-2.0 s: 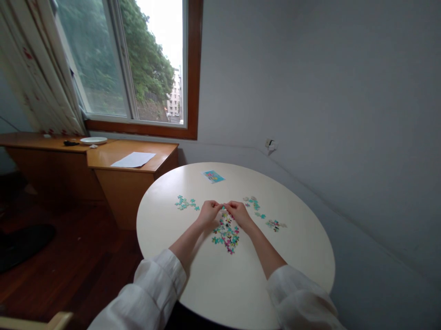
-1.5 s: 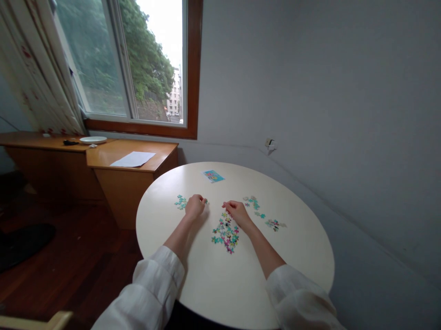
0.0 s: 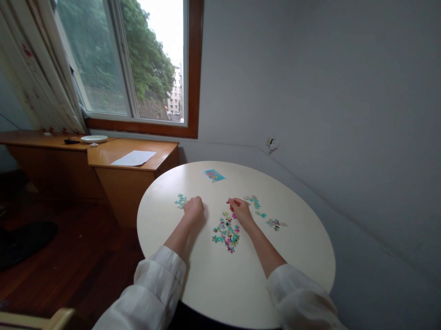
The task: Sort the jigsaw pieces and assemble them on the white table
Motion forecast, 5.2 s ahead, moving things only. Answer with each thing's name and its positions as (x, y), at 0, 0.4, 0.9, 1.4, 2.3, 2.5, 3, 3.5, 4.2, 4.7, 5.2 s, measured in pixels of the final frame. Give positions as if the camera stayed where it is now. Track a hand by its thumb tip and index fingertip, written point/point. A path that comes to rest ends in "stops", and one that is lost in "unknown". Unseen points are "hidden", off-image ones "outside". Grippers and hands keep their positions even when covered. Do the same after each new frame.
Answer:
teal jigsaw piece: hidden (210, 205) (214, 205) (213, 206) (217, 207) (218, 207) (224, 202) (222, 203) (206, 204) (203, 204) hidden
right hand: (229, 198)/(227, 204) (229, 198)/(228, 203) (220, 208)/(219, 208) (223, 205)/(222, 206) (221, 207)/(220, 206) (222, 208)/(221, 207) (224, 203)/(226, 203) (222, 204)/(222, 204) stops

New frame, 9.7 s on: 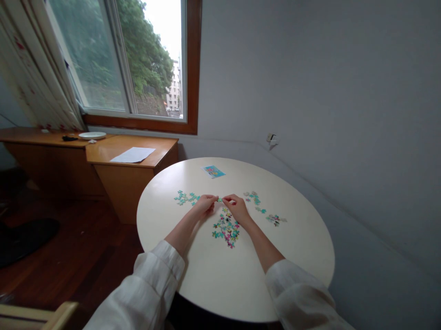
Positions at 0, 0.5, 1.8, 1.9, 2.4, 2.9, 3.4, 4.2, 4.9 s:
light green jigsaw piece: (219, 199) (219, 200) (201, 200) stops
teal jigsaw piece: hidden hidden hidden hidden (200, 195) (206, 198) (215, 204) (219, 200) hidden
left hand: (221, 195)/(215, 201) (219, 197)/(215, 202) (201, 199)/(199, 200) (202, 195)/(199, 197) (201, 186)/(210, 186) (210, 192)/(216, 193) (215, 190)/(224, 196) (221, 197)/(219, 198) (195, 191)/(197, 191)
right hand: (223, 199)/(222, 201) (223, 199)/(222, 201) (223, 200)/(221, 201) (223, 200)/(222, 201) (224, 200)/(222, 202) (223, 200)/(221, 201) (216, 205)/(214, 202) (222, 200)/(221, 202) (221, 201)/(220, 203)

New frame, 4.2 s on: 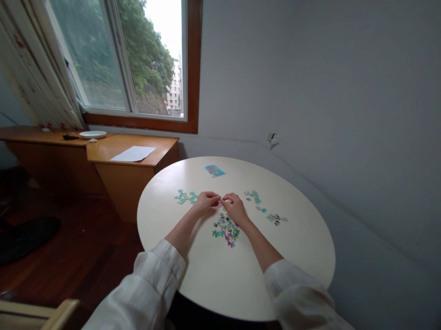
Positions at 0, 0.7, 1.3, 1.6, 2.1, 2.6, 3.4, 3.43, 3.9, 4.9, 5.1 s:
teal jigsaw piece: (220, 200) hidden hidden (195, 192) (196, 194) (197, 195) hidden hidden hidden hidden hidden
left hand: (221, 196)/(219, 198) (196, 190)/(198, 190) (194, 193)/(197, 192) (193, 193)/(197, 191) (196, 193)/(200, 191) (214, 199)/(209, 194) (216, 194)/(218, 192) (218, 195)/(219, 193) (233, 206)/(233, 213) (238, 216)/(240, 218) (238, 216)/(240, 219)
right hand: (222, 200)/(221, 201) (221, 200)/(221, 202) (220, 201)/(219, 203) (220, 201)/(219, 202) (224, 198)/(222, 200) (225, 198)/(221, 197) (227, 199)/(222, 197) (230, 197)/(225, 196) (245, 200)/(253, 194) (244, 200)/(245, 195) (244, 200)/(243, 195)

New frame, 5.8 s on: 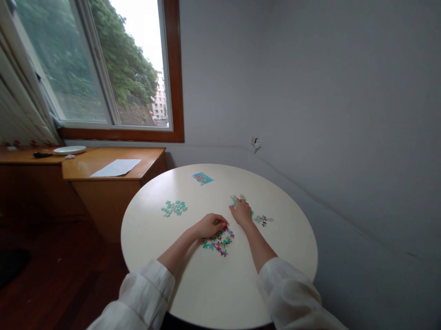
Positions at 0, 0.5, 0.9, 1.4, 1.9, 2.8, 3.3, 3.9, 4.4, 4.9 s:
turquoise jigsaw piece: hidden (234, 204) (234, 206) (234, 205) (234, 204) (226, 203) (213, 208) (209, 210) stops
left hand: (224, 225)/(229, 226) (221, 215)/(224, 218) (216, 208)/(218, 212) (215, 209)/(218, 213) (216, 210)/(218, 213) (214, 208)/(215, 208) (214, 210)/(216, 209) (210, 211)/(211, 206) stops
right hand: (231, 206)/(235, 200) (231, 206)/(231, 203) (231, 207)/(231, 202) (231, 207)/(230, 200) (232, 207)/(230, 198) (226, 202)/(225, 198) (222, 202)/(220, 200) (234, 209)/(236, 207) stops

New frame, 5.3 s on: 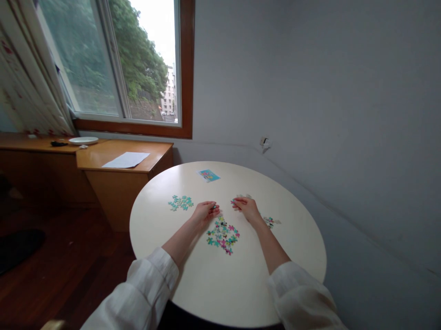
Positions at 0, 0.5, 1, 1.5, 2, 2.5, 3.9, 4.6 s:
turquoise jigsaw piece: (212, 207) hidden hidden hidden (213, 205) (218, 209) (221, 206) (198, 202)
purple jigsaw piece: (233, 204) (231, 208) (229, 217) stops
left hand: (216, 203)/(215, 203) (215, 202)/(214, 204) (215, 203)/(214, 204) (215, 202)/(214, 204) (214, 205)/(215, 204) (218, 207)/(218, 205) (222, 206)/(219, 208) (197, 201)/(197, 203)
right hand: (232, 200)/(233, 200) (229, 206)/(229, 207) (226, 215)/(227, 216) (227, 217)/(228, 214) (230, 205)/(232, 206) (222, 206)/(220, 202) (222, 205)/(222, 207) (223, 206)/(222, 209)

